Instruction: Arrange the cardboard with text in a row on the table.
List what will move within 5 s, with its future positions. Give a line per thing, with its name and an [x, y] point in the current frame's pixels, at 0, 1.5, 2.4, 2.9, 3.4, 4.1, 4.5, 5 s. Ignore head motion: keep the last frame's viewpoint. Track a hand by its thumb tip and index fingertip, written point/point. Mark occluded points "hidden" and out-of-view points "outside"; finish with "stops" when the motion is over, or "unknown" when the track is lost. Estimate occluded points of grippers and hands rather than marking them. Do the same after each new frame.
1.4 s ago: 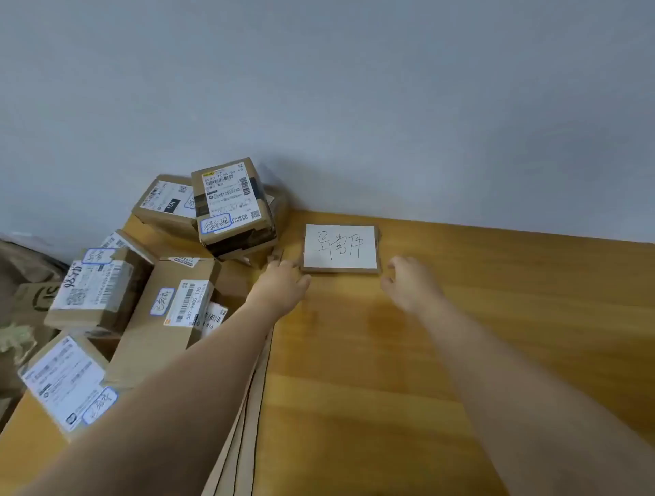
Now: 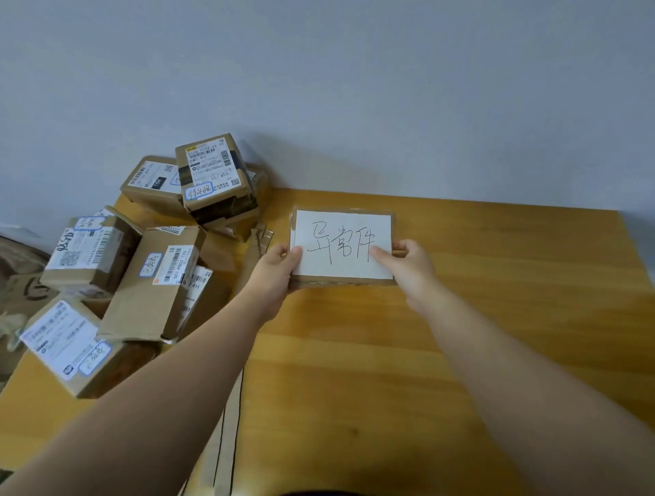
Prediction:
cardboard sign reading 异常件: [342, 245] [320, 209] stops
cardboard sign reading 待处理: hidden [310, 262] [334, 240] [388, 242] [398, 225] [403, 211] stops
left hand: [298, 248]/[303, 250] [277, 251]/[278, 253] [301, 241]/[300, 244] [343, 244]/[343, 250] [351, 236]/[349, 233] [340, 246]/[338, 244] [341, 245]/[340, 244] [347, 241]/[345, 240]
right hand: [371, 247]/[384, 245] [339, 214]/[350, 206] [367, 231]/[374, 235] [409, 248]/[415, 253] [419, 233]/[419, 237] [419, 223]/[429, 224] [420, 225]/[439, 217] [425, 223]/[432, 224]

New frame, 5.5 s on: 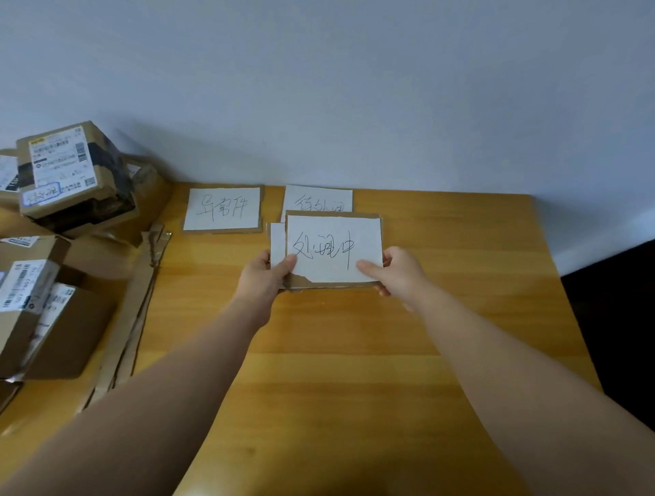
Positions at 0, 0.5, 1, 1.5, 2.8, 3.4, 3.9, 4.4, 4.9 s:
cardboard sign reading 处理中: [334, 250] [432, 227] [406, 216] stops
cardboard sign reading 已完成: hidden [351, 279] [365, 262] [370, 252] [506, 222] [495, 220] stops
left hand: [293, 256]/[290, 251] [330, 274]/[325, 274] [345, 249]/[342, 250] [351, 239]/[352, 239] [444, 251]/[430, 232] [446, 242]/[434, 229] [444, 245]/[433, 223] [391, 257]/[380, 234] [162, 310]/[163, 287]
right hand: [357, 261]/[372, 263] [458, 233]/[460, 238] [425, 219]/[437, 221] [424, 222]/[438, 227] [518, 234]/[547, 213] [493, 229]/[527, 217] [495, 222]/[520, 200] [469, 239]/[469, 239] [283, 278]/[288, 280]

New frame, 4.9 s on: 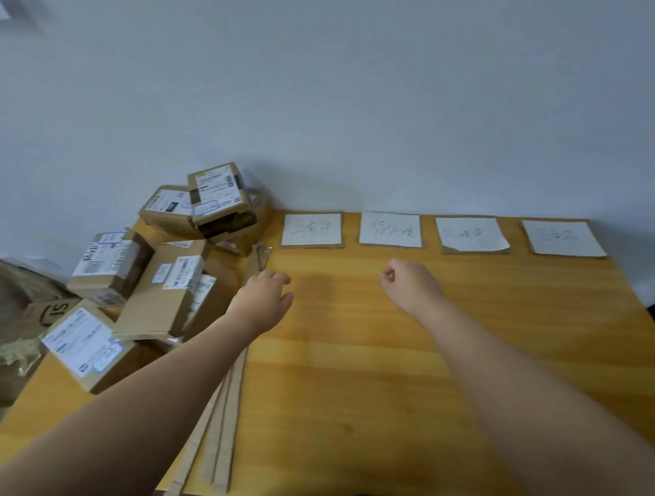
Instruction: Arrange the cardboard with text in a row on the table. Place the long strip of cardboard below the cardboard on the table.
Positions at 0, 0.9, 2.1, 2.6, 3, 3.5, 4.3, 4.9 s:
narrow cardboard strip: hidden hidden hidden hidden [256, 285] [269, 281] [261, 338] [259, 331]
cardboard strip with bent taped tip: hidden hidden [231, 304] [234, 309] [222, 322] [204, 318] [184, 312] [182, 307]
wide cardboard strip with torn pointed tip: hidden hidden [237, 297] [245, 297] [236, 303] [207, 316] [188, 303] [192, 299]
darker straight cardboard strip: hidden hidden [232, 290] [233, 295] [223, 303] [197, 312] [179, 296] [182, 292]
left hand: [292, 291]/[288, 277] [251, 353]/[230, 333] [244, 282]/[258, 296] [250, 283]/[263, 286] [249, 285]/[256, 285] [216, 298]/[221, 294] [193, 294]/[200, 287] [196, 287]/[202, 283]
right hand: [384, 271]/[385, 275] [301, 334]/[305, 337] [258, 269]/[260, 264] [263, 273]/[261, 272] [260, 269]/[275, 250] [275, 276]/[293, 231] [263, 325]/[273, 294] [261, 317]/[273, 309]

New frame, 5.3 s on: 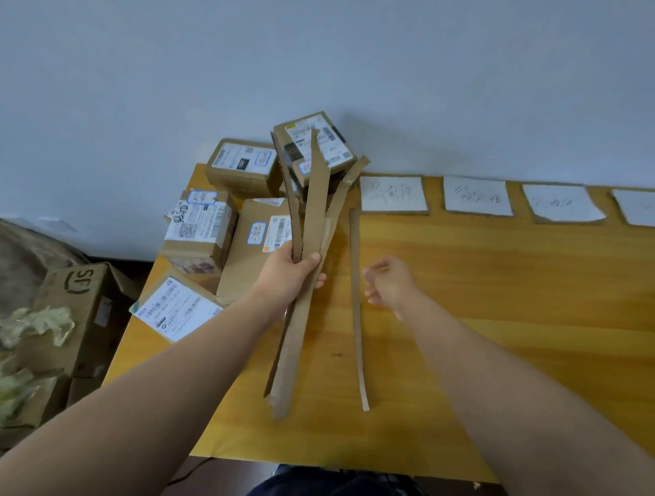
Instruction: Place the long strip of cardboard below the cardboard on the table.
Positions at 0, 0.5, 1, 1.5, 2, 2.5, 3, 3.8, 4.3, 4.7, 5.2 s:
cardboard strip with bent taped tip: [315, 276] [388, 286] [502, 291] [489, 290] [457, 313] [451, 319] stops
wide cardboard strip with torn pointed tip: [308, 268] [376, 265] [444, 277] [430, 264] [410, 274] [419, 285] [418, 279] [576, 276] [588, 320] [573, 318] [551, 314]
darker straight cardboard strip: [296, 261] [361, 258] [431, 269] [416, 264] [398, 272] [405, 280] [403, 276] [519, 279] [522, 308] [525, 303] [511, 297]
left hand: [317, 253]/[317, 250] [384, 248]/[384, 241] [439, 255]/[439, 250] [426, 254]/[424, 251] [407, 262]/[407, 262] [411, 265]/[417, 269] [412, 260]/[413, 263] [517, 241]/[522, 255] [519, 279]/[520, 276] [521, 279]/[525, 278] [507, 270]/[510, 275]
right hand: [365, 268]/[369, 267] [394, 238]/[390, 237] [497, 248]/[490, 241] [486, 257]/[481, 251] [454, 284]/[450, 279] [451, 293]/[450, 286] [452, 277]/[453, 279] [566, 253]/[561, 253] [577, 290]/[575, 291] [564, 292]/[560, 293] [547, 297]/[546, 295]

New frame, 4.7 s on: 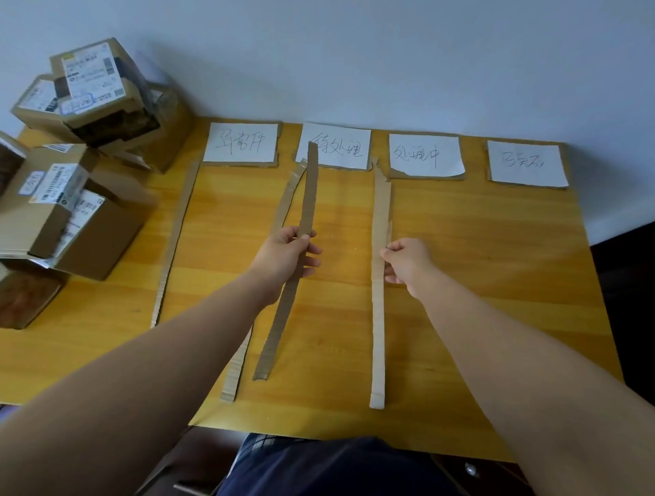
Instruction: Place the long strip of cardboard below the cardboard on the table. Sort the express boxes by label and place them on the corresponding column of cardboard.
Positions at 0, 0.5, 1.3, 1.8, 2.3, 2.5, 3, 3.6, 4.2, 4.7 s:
darker straight cardboard strip: [298, 261] [290, 255] [440, 228] [503, 280] [489, 279] [486, 278] stops
left hand: [307, 235]/[316, 235] [297, 226]/[307, 232] [431, 198]/[437, 202] [430, 223]/[432, 227] [415, 232]/[418, 236] [401, 234]/[405, 238] [315, 247]/[313, 236] [271, 279]/[274, 267] [218, 228]/[225, 202] [61, 162]/[66, 138]
right hand: [385, 251]/[382, 252] [377, 256]/[380, 254] [437, 220]/[432, 224] [508, 249]/[504, 251] [494, 254]/[492, 255] [495, 255]/[498, 252] [454, 240]/[456, 232] [341, 261]/[344, 257] [306, 219]/[310, 212] [207, 168]/[210, 164]

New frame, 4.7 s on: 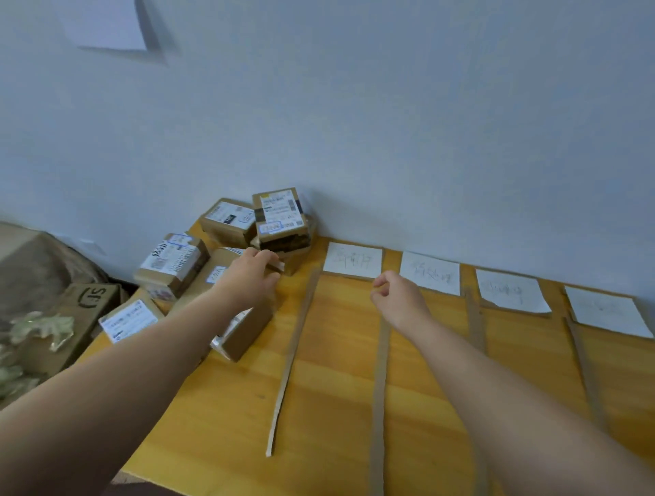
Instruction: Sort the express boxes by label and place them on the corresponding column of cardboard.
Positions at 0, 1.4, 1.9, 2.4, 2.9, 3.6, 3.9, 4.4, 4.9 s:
express box with black tape and yellow-marked label: [281, 218] [293, 218] [345, 242] [390, 269] [418, 292] [440, 340] [440, 326] [441, 311] [445, 309]
left hand: [277, 271]/[276, 254] [254, 209]/[259, 210] [305, 244]/[310, 241] [354, 274]/[357, 268] [388, 292]/[387, 290] [388, 305]/[383, 308] [392, 285]/[387, 290] [393, 272]/[388, 281] [386, 289]/[382, 290]
right hand: [374, 288]/[373, 285] [293, 225]/[305, 234] [355, 266]/[369, 263] [412, 302]/[420, 294] [440, 311]/[441, 314] [454, 346]/[461, 353] [457, 332]/[465, 337] [460, 316]/[469, 321] [472, 311]/[486, 315]

